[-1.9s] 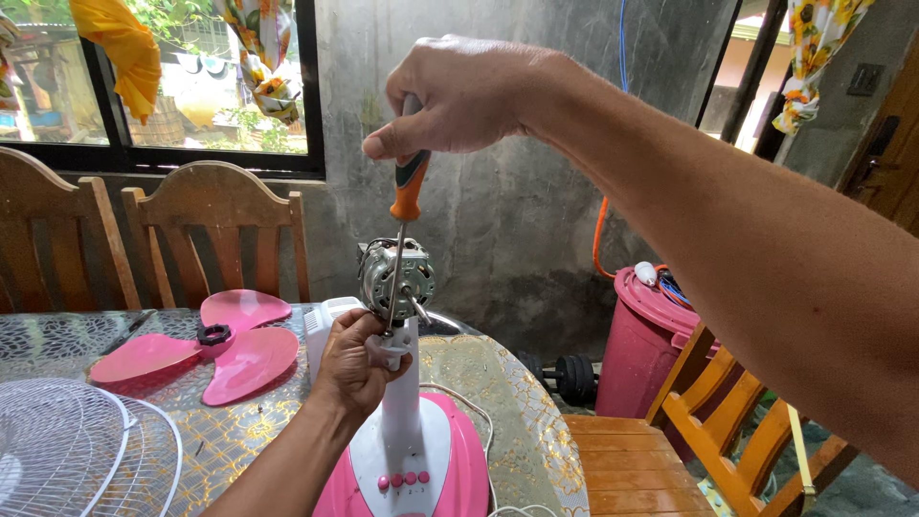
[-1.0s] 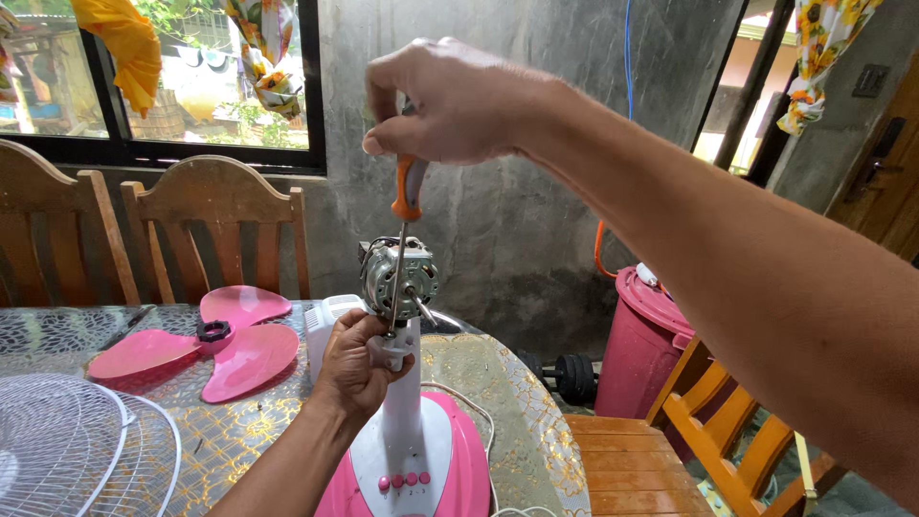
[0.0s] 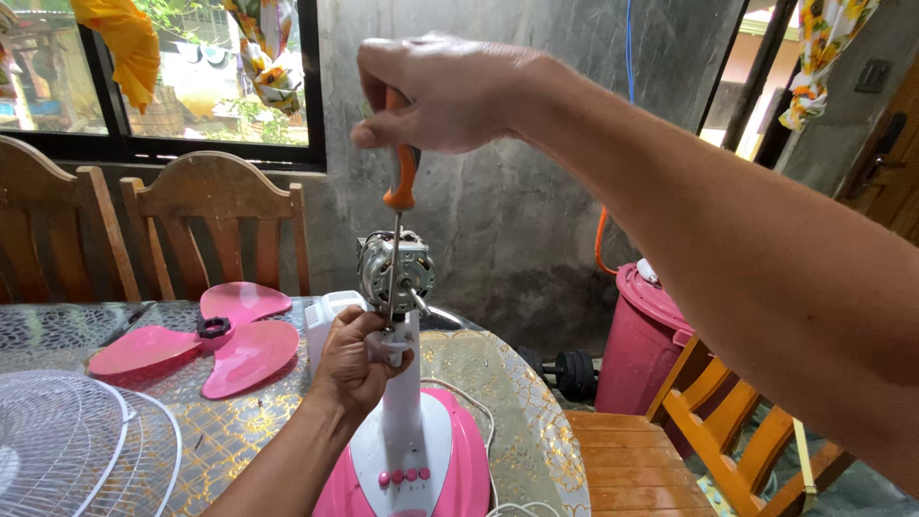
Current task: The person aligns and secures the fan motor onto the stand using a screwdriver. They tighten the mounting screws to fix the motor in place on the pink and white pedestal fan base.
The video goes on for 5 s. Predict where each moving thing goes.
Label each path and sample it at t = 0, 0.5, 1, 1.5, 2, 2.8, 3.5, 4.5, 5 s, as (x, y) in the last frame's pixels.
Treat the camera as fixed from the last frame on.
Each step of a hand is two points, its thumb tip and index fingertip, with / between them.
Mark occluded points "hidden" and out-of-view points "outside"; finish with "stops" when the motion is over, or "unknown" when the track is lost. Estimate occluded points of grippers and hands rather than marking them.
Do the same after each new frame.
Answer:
orange and black screwdriver: (399, 204) (413, 207) (413, 206) (413, 207) (409, 205) (403, 204) (404, 204) (424, 205) (442, 154)
right hand: (368, 142)/(400, 108) (399, 145)/(422, 126) (420, 146)/(413, 127) (389, 140)/(433, 123) (403, 140)/(412, 125) (410, 157)/(397, 126) (389, 152)/(401, 118) (411, 151)/(452, 130) (454, 89)/(474, 76)

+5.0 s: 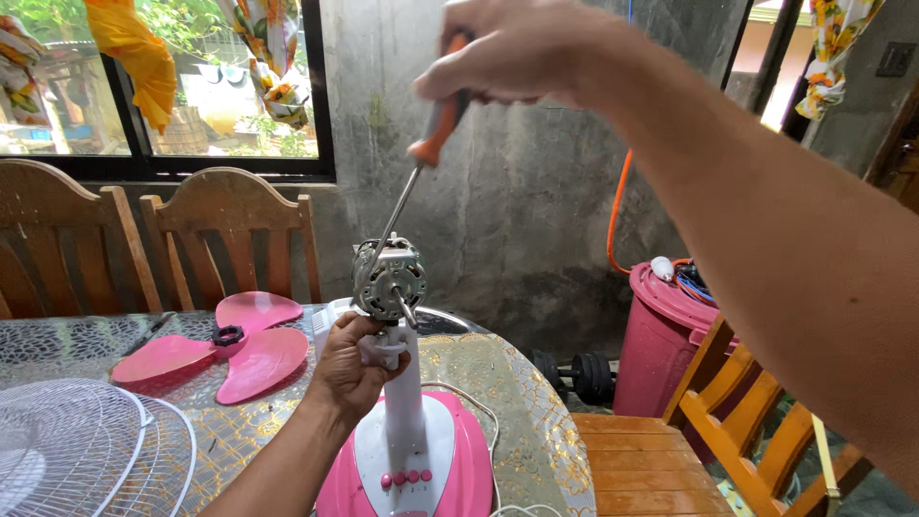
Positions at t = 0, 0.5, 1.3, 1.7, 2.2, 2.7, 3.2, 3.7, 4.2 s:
orange and black screwdriver: (422, 158) (506, 206) (459, 475) (436, 472) (400, 498) hidden hidden hidden hidden
right hand: (429, 95)/(450, 81) (518, 154)/(532, 153) (460, 425)/(472, 420) (417, 485)/(428, 475) (391, 512)/(396, 495) outside/(343, 514) outside/(334, 515) outside/(335, 512) (347, 513)/(346, 508)

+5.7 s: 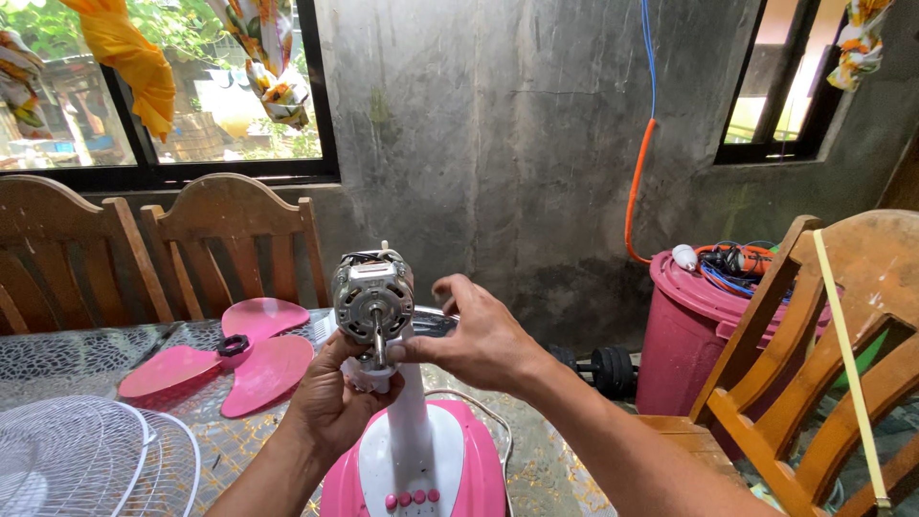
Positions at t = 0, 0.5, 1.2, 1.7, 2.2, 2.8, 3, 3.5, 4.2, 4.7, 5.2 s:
metal fan motor with white neck bracket: (373, 299) (374, 300) (373, 304) (369, 303) (383, 256) (400, 194) (399, 202) (393, 224) (407, 216) (399, 220) (395, 214)
left hand: (360, 332)/(368, 320) (358, 334)/(369, 325) (335, 339)/(360, 348) (334, 337)/(375, 343) (354, 310)/(375, 298) (395, 293)/(401, 242) (398, 305)/(405, 247) (408, 330)/(409, 283) (399, 338)/(409, 287) (402, 338)/(401, 295) (401, 348)/(402, 294)
right hand: (396, 358)/(442, 298) (369, 369)/(402, 266) (372, 349)/(396, 247) (364, 351)/(391, 251) (362, 289)/(385, 229) (370, 219)/(409, 167) (369, 227)/(407, 171) (360, 255)/(405, 187) (379, 245)/(419, 185) (369, 249)/(414, 187) (360, 240)/(410, 188)

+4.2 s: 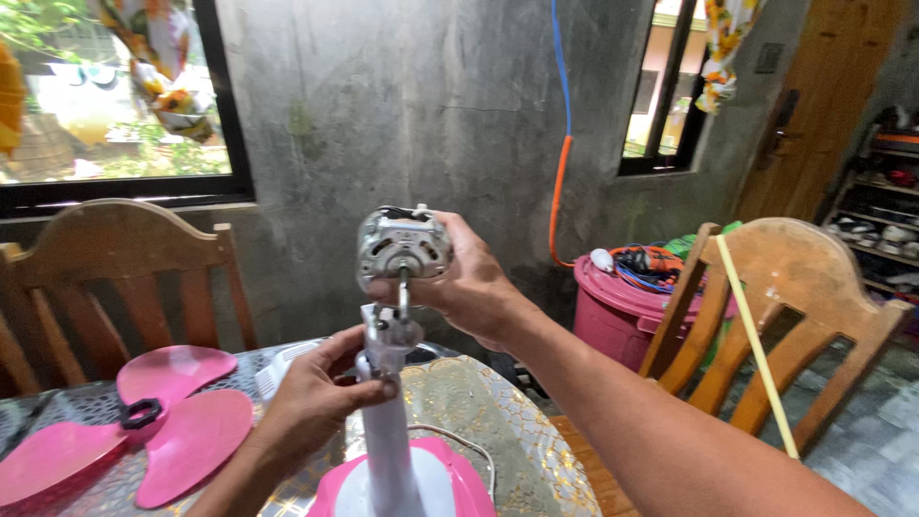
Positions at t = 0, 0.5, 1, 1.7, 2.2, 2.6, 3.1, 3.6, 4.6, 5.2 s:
metal fan motor with white neck bracket: (404, 253) (395, 258) (390, 252) (399, 251) (395, 249) (411, 252) (407, 250) (405, 252) (410, 270) (401, 277)
left hand: (391, 389)/(388, 327) (395, 388)/(380, 337) (396, 400)/(383, 336) (392, 389)/(378, 328) (396, 385)/(380, 335) (398, 384)/(384, 336) (400, 378)/(390, 340) (399, 377)/(390, 335) (402, 391)/(397, 336) (407, 400)/(403, 339)
right hand: (383, 291)/(407, 216) (371, 297)/(402, 219) (357, 286)/(399, 220) (364, 290)/(407, 217) (360, 290)/(406, 215) (375, 293)/(411, 216) (364, 293)/(411, 217) (365, 292)/(410, 218) (367, 304)/(410, 229) (368, 310)/(409, 231)

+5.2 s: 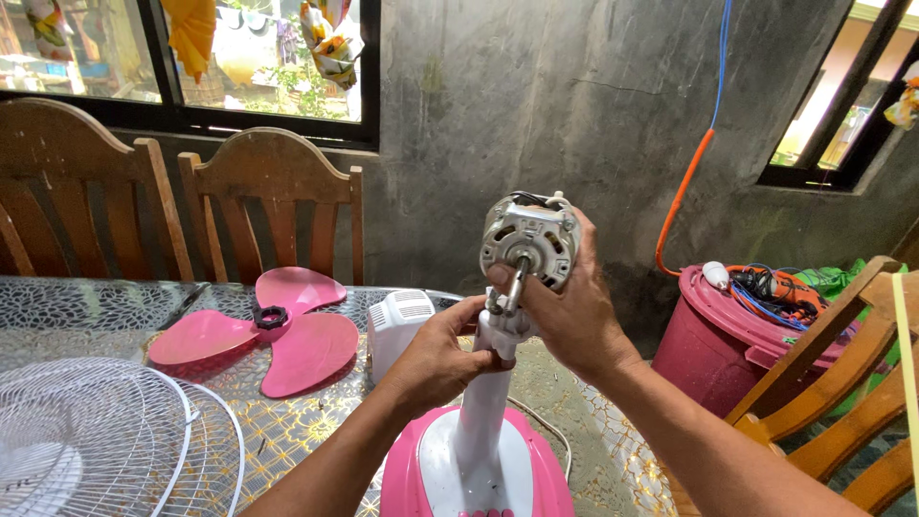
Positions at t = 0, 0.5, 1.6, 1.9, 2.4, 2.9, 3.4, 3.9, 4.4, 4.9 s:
metal fan motor with white neck bracket: (530, 247) (516, 253) (516, 250) (527, 245) (528, 251) (519, 249) (501, 246) (498, 242) (491, 232) (484, 228)
small black spring: hidden hidden outside outside outside (438, 515) (488, 446) (538, 378) (532, 368) (529, 361)
left hand: (509, 364)/(512, 308) (497, 367)/(502, 307) (547, 340)/(529, 309) (547, 342)/(527, 319) (553, 349)/(523, 323) (557, 346)/(520, 320) (530, 303)/(521, 287) (529, 297)/(520, 284) (518, 286)/(516, 280) (515, 277)/(511, 275)
right hand: (501, 271)/(549, 205) (506, 299)/(560, 209) (514, 302)/(561, 213) (554, 340)/(564, 321) outside outside (461, 469)/(452, 460) (505, 383)/(498, 367) (497, 374)/(494, 363) (497, 368)/(491, 338)

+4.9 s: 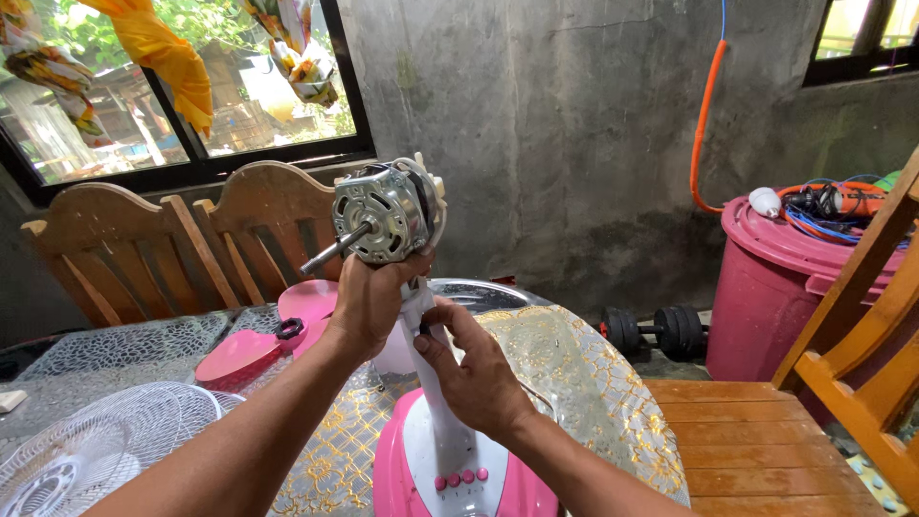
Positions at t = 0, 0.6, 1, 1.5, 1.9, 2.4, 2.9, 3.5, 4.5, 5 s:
metal fan motor with white neck bracket: (386, 213) (374, 178) (329, 184) (314, 216) (320, 200) (322, 196) (322, 198) (329, 195) (312, 201) (326, 196)
small black spring: (425, 329) (424, 339) (437, 312) (421, 267) (403, 268) (410, 267) (405, 271) (413, 277) (432, 269) (410, 263)
left hand: (427, 252)/(430, 250) (415, 215)/(423, 214) (349, 198)/(380, 205) (327, 220)/(367, 224) (334, 213)/(376, 220) (339, 213)/(385, 225) (339, 215)/(383, 225) (341, 215)/(386, 220) (338, 216)/(379, 225) (351, 219)/(389, 224)
right hand: (419, 339)/(417, 313) (416, 348)/(425, 330) (429, 326)/(435, 312) (427, 279)/(418, 266) (412, 292)/(407, 262) (437, 287)/(421, 261) (434, 285)/(417, 270) (423, 284)/(418, 259) (433, 290)/(440, 297) (434, 275)/(436, 273)

